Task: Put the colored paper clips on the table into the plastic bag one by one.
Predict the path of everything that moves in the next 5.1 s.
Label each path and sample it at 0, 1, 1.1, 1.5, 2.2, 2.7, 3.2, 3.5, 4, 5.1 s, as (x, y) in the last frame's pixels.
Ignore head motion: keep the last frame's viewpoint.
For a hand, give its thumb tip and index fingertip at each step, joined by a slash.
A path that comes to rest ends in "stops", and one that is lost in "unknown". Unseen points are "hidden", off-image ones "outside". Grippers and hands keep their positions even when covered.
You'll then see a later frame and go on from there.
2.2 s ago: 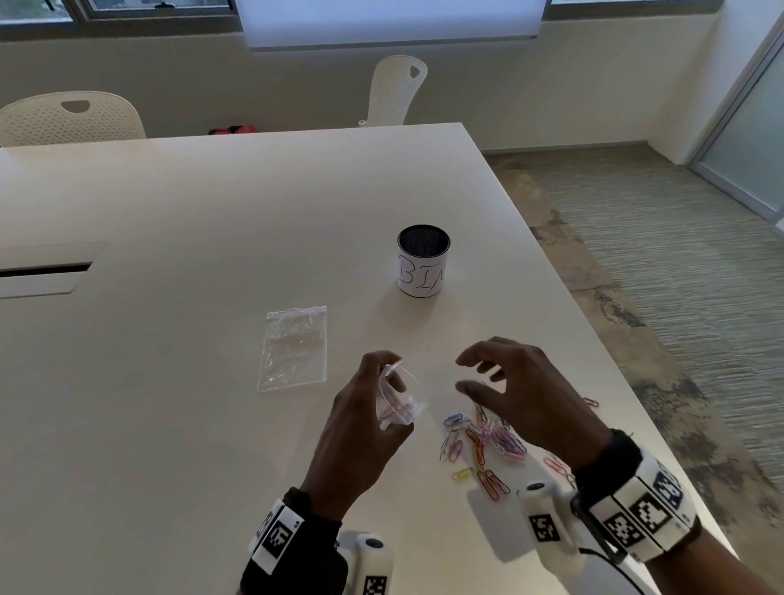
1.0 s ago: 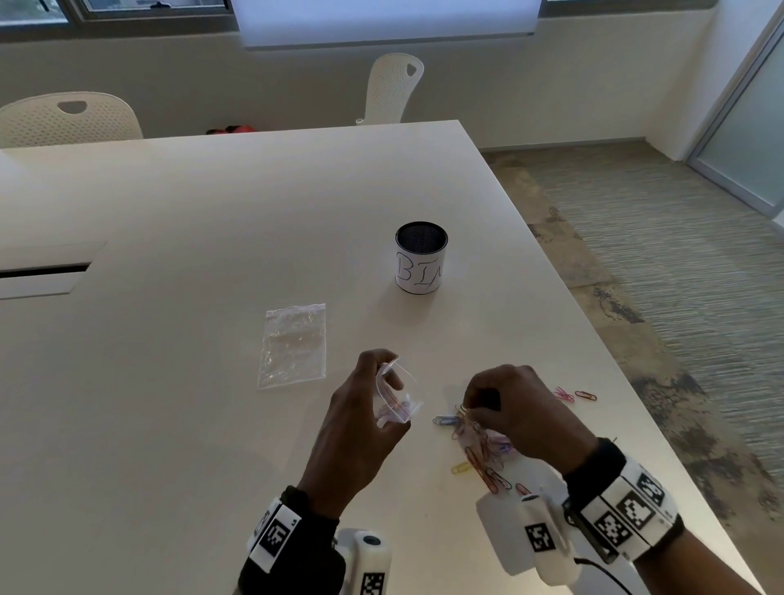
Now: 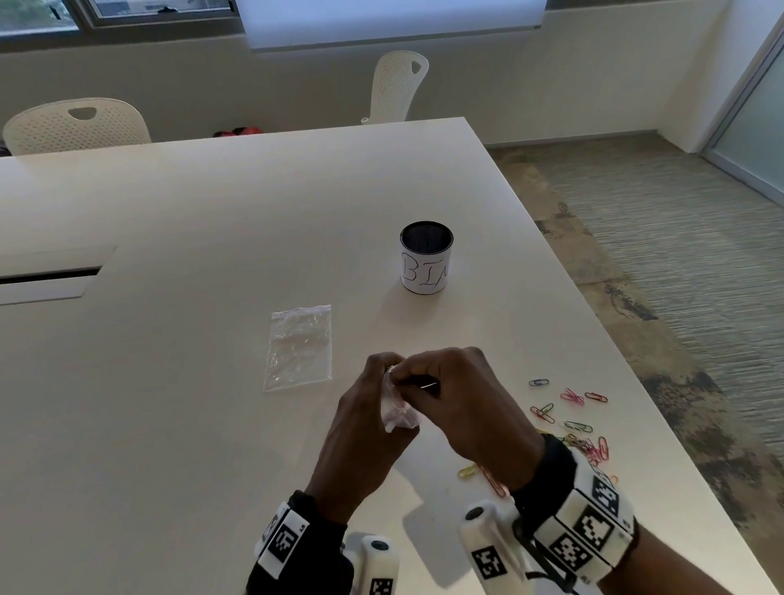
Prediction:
bunch of colored paper clips: (397, 386) (488, 454) (490, 452) (487, 455) (475, 444) (489, 411) (418, 385) (405, 395) (491, 445) (568, 444)
right hand: (400, 387)/(386, 380) (470, 458)/(463, 445) (471, 459)/(462, 438) (486, 485)/(457, 431) (480, 430)/(470, 445) (490, 402)/(483, 395) (422, 379)/(418, 367) (406, 394)/(391, 385) (438, 380)/(427, 370) (590, 488)/(589, 413)

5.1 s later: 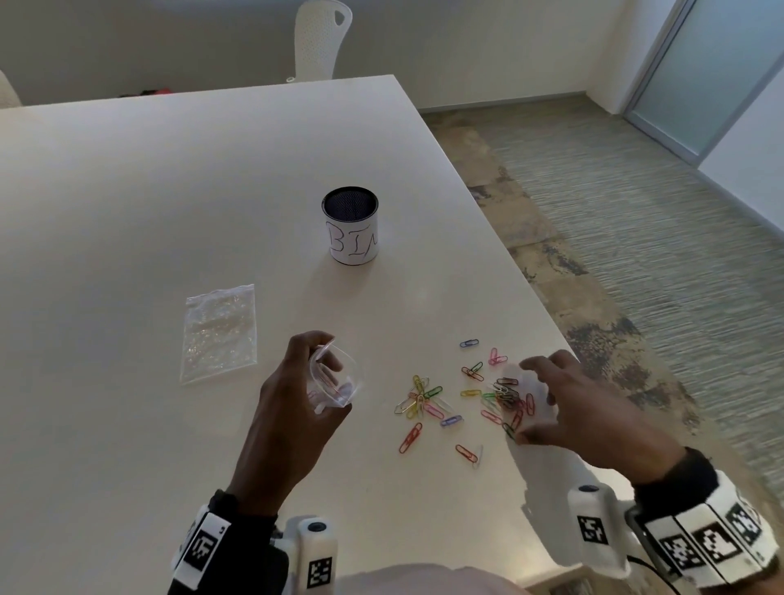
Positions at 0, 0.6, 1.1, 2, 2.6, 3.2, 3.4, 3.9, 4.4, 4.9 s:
clear zip bag for paper clips: (332, 378) (332, 379) (329, 379) (323, 381) (322, 382) (329, 380) (326, 381) (326, 382) (324, 382) (315, 390)
bunch of colored paper clips: (496, 399) (450, 387) (425, 391) (336, 361) (425, 400) (422, 390) (417, 396) (416, 391) (403, 374) (314, 378)
left hand: (354, 392)/(334, 345) (351, 393)/(334, 347) (348, 393)/(332, 347) (348, 396)/(326, 343) (344, 395)/(323, 347) (349, 394)/(329, 346) (346, 396)/(325, 348) (344, 396)/(325, 349) (343, 400)/(324, 349) (337, 404)/(324, 356)
right hand: (515, 437)/(514, 368) (454, 390)/(449, 365) (429, 371)/(420, 367) (350, 365)/(346, 350) (421, 332)/(411, 325) (414, 391)/(426, 355) (402, 417)/(404, 375) (422, 388)/(414, 388) (404, 357)/(399, 348) (320, 381)/(297, 371)

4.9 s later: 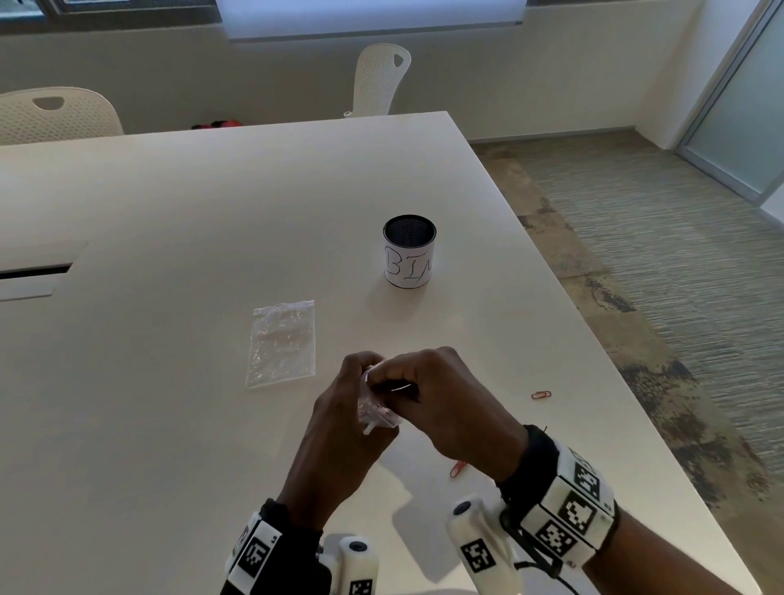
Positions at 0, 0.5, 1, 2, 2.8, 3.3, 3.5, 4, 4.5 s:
clear zip bag for paper clips: (375, 405) (381, 399) (386, 398) (388, 397) (381, 404) (388, 400) stops
bunch of colored paper clips: (379, 393) (487, 440) (480, 427) (480, 425) (384, 394) (495, 432) (495, 432) (505, 438) (477, 420)
left hand: (394, 420)/(386, 372) (399, 419)/(385, 367) (402, 415)/(390, 369) (404, 414)/(391, 369) (403, 419)/(393, 371) (407, 415)/(392, 368) stops
right hand: (383, 397)/(362, 384) (444, 409)/(435, 374) (465, 427)/(454, 415) (487, 413)/(479, 418) (387, 397)/(372, 386) (522, 371)/(509, 363) (561, 391)/(544, 378) (525, 509)/(529, 423) (484, 448)/(477, 391)

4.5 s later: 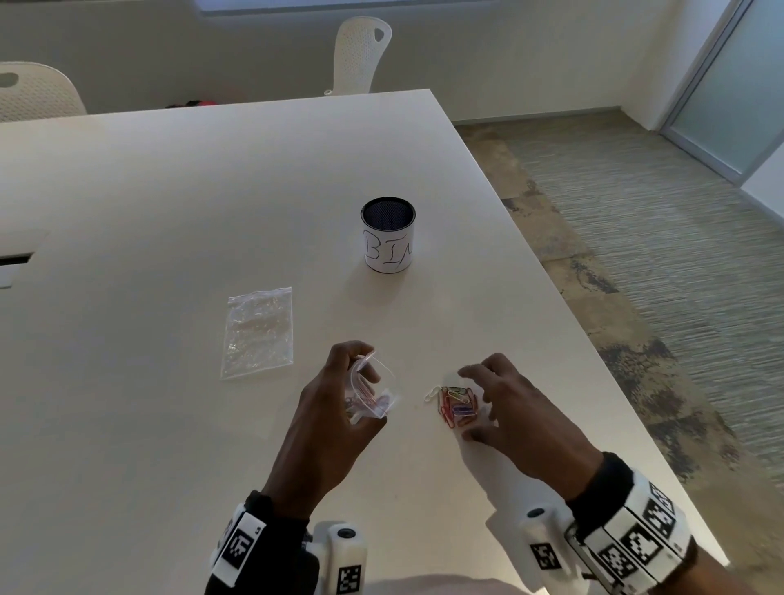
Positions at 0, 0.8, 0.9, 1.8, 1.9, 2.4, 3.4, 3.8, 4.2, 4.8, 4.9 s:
bunch of colored paper clips: (457, 405) (445, 406) (450, 400) (367, 381) (435, 418) (442, 409) (444, 397) (424, 369) (372, 385) (446, 395) (446, 390)
right hand: (463, 433)/(457, 376) (453, 399)/(451, 403) (457, 393)/(452, 388) (376, 372)/(362, 365) (406, 360)/(401, 353) (423, 442)/(448, 377) (448, 394)/(451, 399) (427, 365)/(427, 364) (374, 380)/(366, 377) (441, 378)/(436, 366) (439, 406)/(438, 380)

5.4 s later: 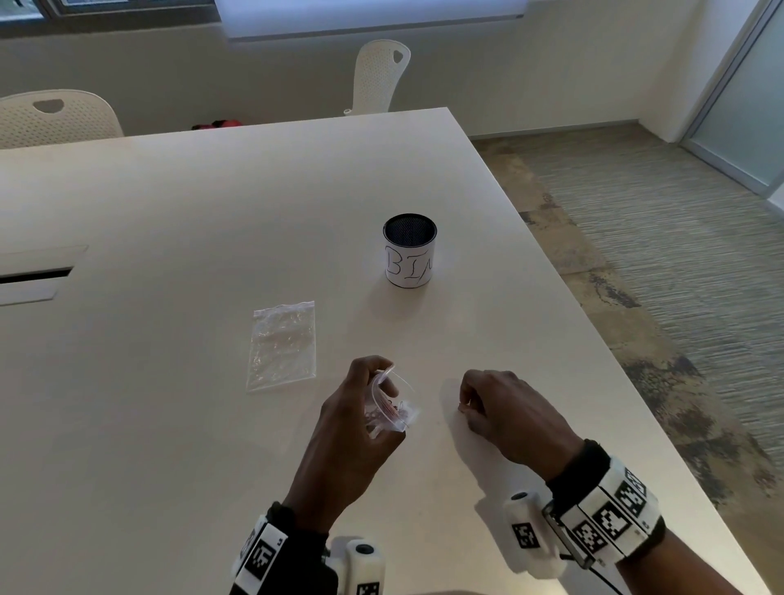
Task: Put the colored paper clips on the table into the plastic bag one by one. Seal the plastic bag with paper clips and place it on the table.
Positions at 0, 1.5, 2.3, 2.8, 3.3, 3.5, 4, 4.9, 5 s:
clear zip bag for paper clips: (391, 404) (390, 402) (383, 399) (368, 397) (361, 395) (366, 404) (384, 378) (427, 424) (428, 424)
bunch of colored paper clips: (466, 409) (465, 409) (433, 374) (371, 393) (358, 416) (364, 428) (385, 391) (429, 443) (430, 442)
left hand: (408, 418)/(394, 374) (403, 423)/(393, 374) (400, 417)/(381, 368) (396, 412)/(369, 358) (391, 403)/(352, 339) (338, 371)/(349, 345) (340, 366)/(345, 360) (420, 383)/(418, 376) (420, 382)/(417, 376)
right hand: (461, 405)/(464, 404) (461, 406)/(466, 399) (432, 375)/(432, 364) (377, 399)/(375, 387) (385, 394)/(373, 392) (398, 381)/(386, 382) (424, 363)/(419, 352) (440, 384)/(438, 375) (440, 382)/(439, 375)

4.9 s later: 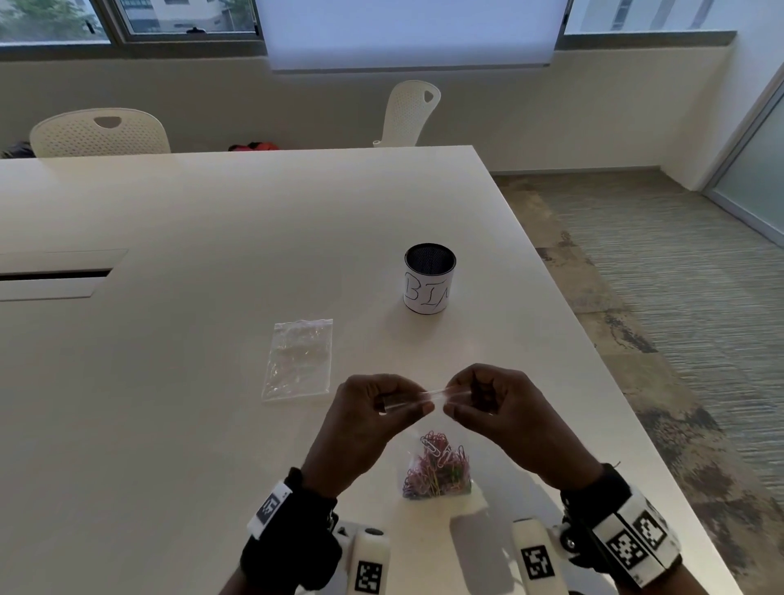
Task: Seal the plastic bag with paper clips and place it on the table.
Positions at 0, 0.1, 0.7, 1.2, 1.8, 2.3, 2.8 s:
clear zip bag for paper clips: (435, 449) (436, 449) (436, 449) (437, 449) (436, 448) (434, 443) (399, 402)
bunch of colored paper clips: (436, 467) (437, 467) (437, 467) (438, 466) (437, 465) (435, 461) (401, 421)
left hand: (431, 407)/(430, 400) (431, 406)/(429, 400) (433, 407)/(433, 399) (435, 407)/(434, 402) (424, 407)/(415, 409) (410, 407)/(391, 422) (355, 375)/(357, 376)
right hand: (450, 410)/(449, 401) (450, 408)/(450, 401) (448, 407)/(448, 403) (453, 404)/(457, 404) (466, 400)/(469, 405) (466, 399)/(470, 404) (430, 359)/(432, 365)

